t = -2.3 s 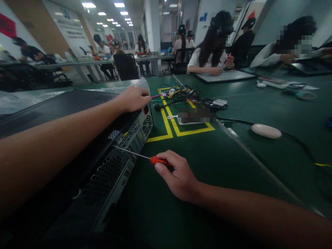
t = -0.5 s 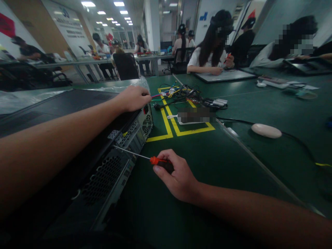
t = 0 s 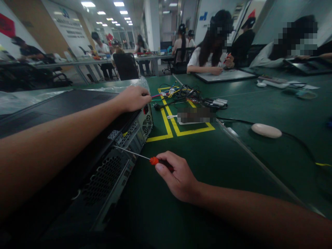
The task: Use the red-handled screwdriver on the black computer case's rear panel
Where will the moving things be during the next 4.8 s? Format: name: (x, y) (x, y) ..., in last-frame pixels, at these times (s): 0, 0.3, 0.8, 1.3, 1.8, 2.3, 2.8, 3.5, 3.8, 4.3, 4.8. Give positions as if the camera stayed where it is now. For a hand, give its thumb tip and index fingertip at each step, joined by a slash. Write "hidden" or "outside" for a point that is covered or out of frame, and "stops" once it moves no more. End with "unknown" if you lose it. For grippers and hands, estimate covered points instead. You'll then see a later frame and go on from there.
right hand: (156, 164)/(153, 164) (156, 169)/(157, 160) (156, 167)/(158, 162) (155, 165)/(154, 162) (155, 171)/(159, 162) (157, 167)/(159, 162) (157, 166)/(157, 160) (159, 165)/(161, 159) (158, 164)/(159, 160) stops

